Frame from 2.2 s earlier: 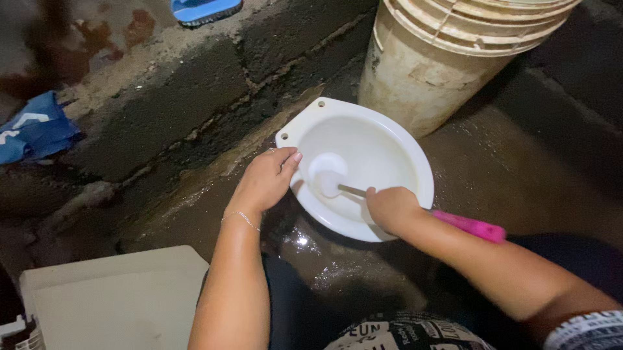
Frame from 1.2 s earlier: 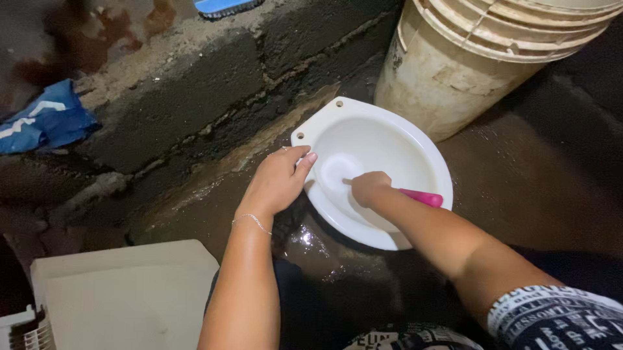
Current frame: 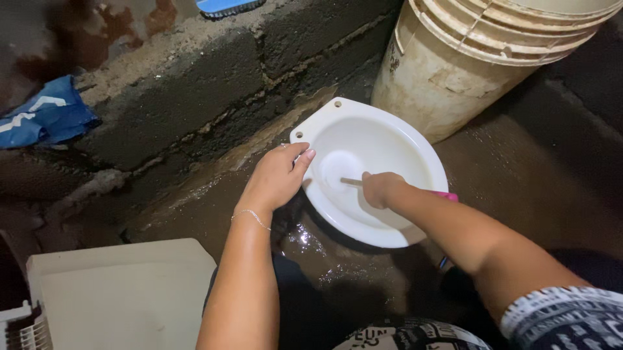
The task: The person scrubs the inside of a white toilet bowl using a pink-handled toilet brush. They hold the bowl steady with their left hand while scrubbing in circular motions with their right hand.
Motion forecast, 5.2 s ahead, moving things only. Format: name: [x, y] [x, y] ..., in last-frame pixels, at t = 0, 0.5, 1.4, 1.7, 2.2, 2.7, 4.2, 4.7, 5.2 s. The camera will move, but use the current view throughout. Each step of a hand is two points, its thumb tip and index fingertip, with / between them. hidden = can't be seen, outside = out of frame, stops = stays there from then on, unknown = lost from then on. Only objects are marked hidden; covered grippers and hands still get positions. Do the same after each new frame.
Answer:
pink-handled toilet brush: [389, 189] [424, 191] [374, 203] [413, 218] [388, 203] [381, 214] [395, 218] [353, 189] [398, 196]
right hand: [376, 191]/[372, 179] [432, 199]/[409, 185] [368, 206]/[365, 203] [401, 225]/[386, 216] [374, 208]/[366, 195] [370, 219]/[361, 212] [380, 221]/[365, 198] [340, 186]/[344, 185] [383, 196]/[369, 186]

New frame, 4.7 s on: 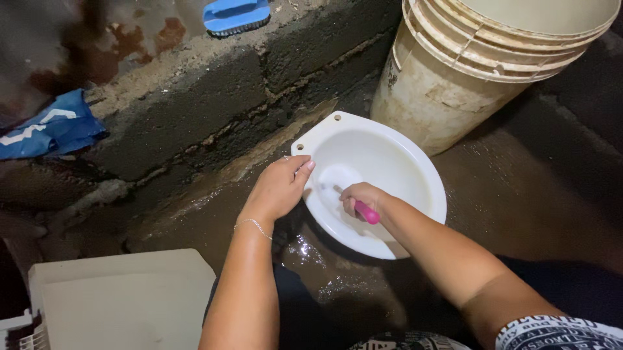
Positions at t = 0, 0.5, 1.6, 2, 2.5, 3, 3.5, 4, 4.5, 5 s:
pink-handled toilet brush: [352, 201] [396, 208] [390, 203] [378, 199] [364, 193] [401, 184] [357, 181] [417, 178] [396, 199] [431, 123]
right hand: [339, 198]/[344, 197] [382, 208]/[367, 198] [379, 195]/[378, 192] [368, 192]/[374, 194] [358, 186]/[364, 189] [391, 175]/[396, 177] [352, 170]/[359, 172] [405, 172]/[413, 176] [380, 204]/[370, 196] [429, 138]/[436, 136]

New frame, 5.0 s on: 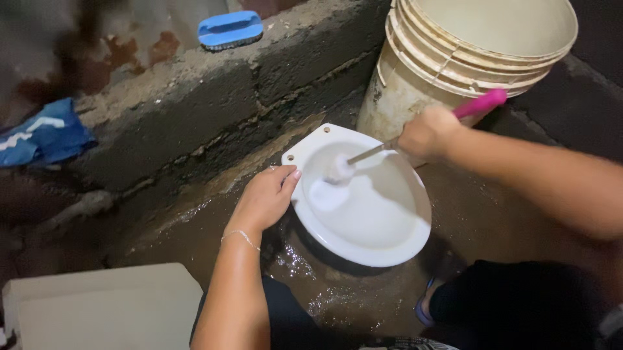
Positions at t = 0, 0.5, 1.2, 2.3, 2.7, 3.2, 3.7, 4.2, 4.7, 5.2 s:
pink-handled toilet brush: [414, 135] [364, 151] [393, 107] [396, 116] [388, 121] [366, 165] [416, 117] [378, 144] [390, 144] [417, 119]
right hand: [412, 149]/[419, 147] [361, 160]/[369, 162] [398, 114]/[407, 115] [398, 120]/[404, 124] [384, 126]/[390, 129] [366, 165]/[368, 169] [412, 121]/[415, 125] [379, 147]/[380, 152] [391, 145]/[393, 150] [414, 127]/[414, 128]

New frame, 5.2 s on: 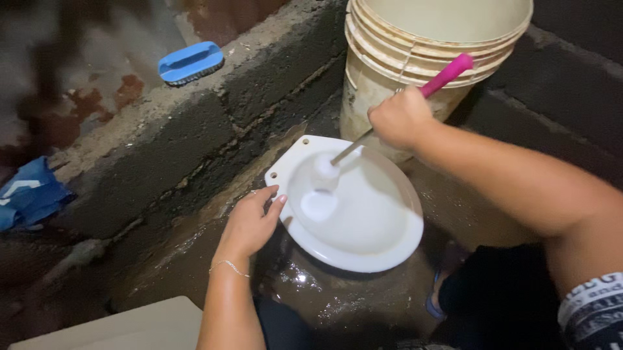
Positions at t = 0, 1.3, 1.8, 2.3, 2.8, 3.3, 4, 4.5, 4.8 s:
pink-handled toilet brush: [389, 118] [416, 97] [355, 109] [433, 107] [399, 149] [440, 159] [408, 170] [370, 190] [383, 168]
right hand: [388, 125]/[389, 126] [411, 117]/[425, 107] [355, 115]/[361, 117] [416, 122]/[424, 114] [396, 153]/[371, 141] [449, 172]/[409, 147] [413, 179]/[384, 155] [379, 204]/[352, 177] [387, 174]/[360, 152]

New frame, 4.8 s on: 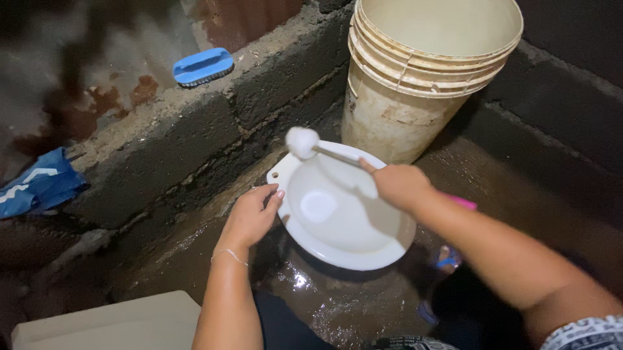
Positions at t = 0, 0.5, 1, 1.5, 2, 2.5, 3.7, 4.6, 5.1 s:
pink-handled toilet brush: [380, 172] [429, 177] [398, 168] [375, 166] [380, 181] [382, 198] [357, 221] [357, 226] [360, 231]
left hand: [281, 192]/[275, 185] [283, 193]/[276, 187] [283, 193]/[276, 186] [283, 194]/[277, 187] [281, 193]/[274, 186] [281, 193]/[274, 186] [268, 190]/[262, 184] [258, 189]/[255, 183] [257, 187]/[257, 182]
right hand: [383, 178]/[359, 156] [436, 189]/[406, 159] [404, 176]/[378, 155] [361, 164]/[362, 159] [384, 191]/[364, 164] [387, 209]/[368, 178] [372, 237]/[345, 205] [369, 241]/[342, 209] [376, 246]/[345, 213]

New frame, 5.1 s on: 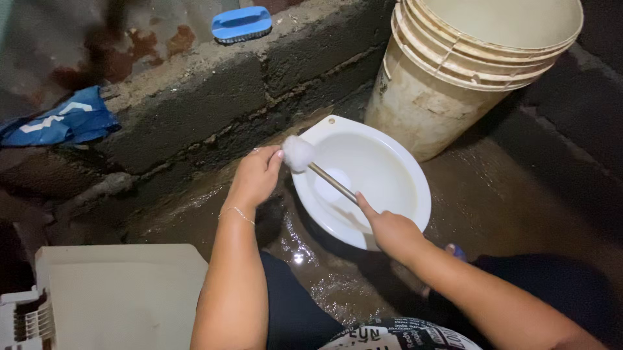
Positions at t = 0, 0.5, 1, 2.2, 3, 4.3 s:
pink-handled toilet brush: [372, 213] [395, 247] [390, 244] [368, 178] [381, 169] [388, 171]
right hand: [385, 229]/[359, 193] [412, 266]/[380, 226] [400, 270]/[375, 226] [370, 189]/[354, 161] [388, 184]/[370, 153] [391, 183]/[378, 152]

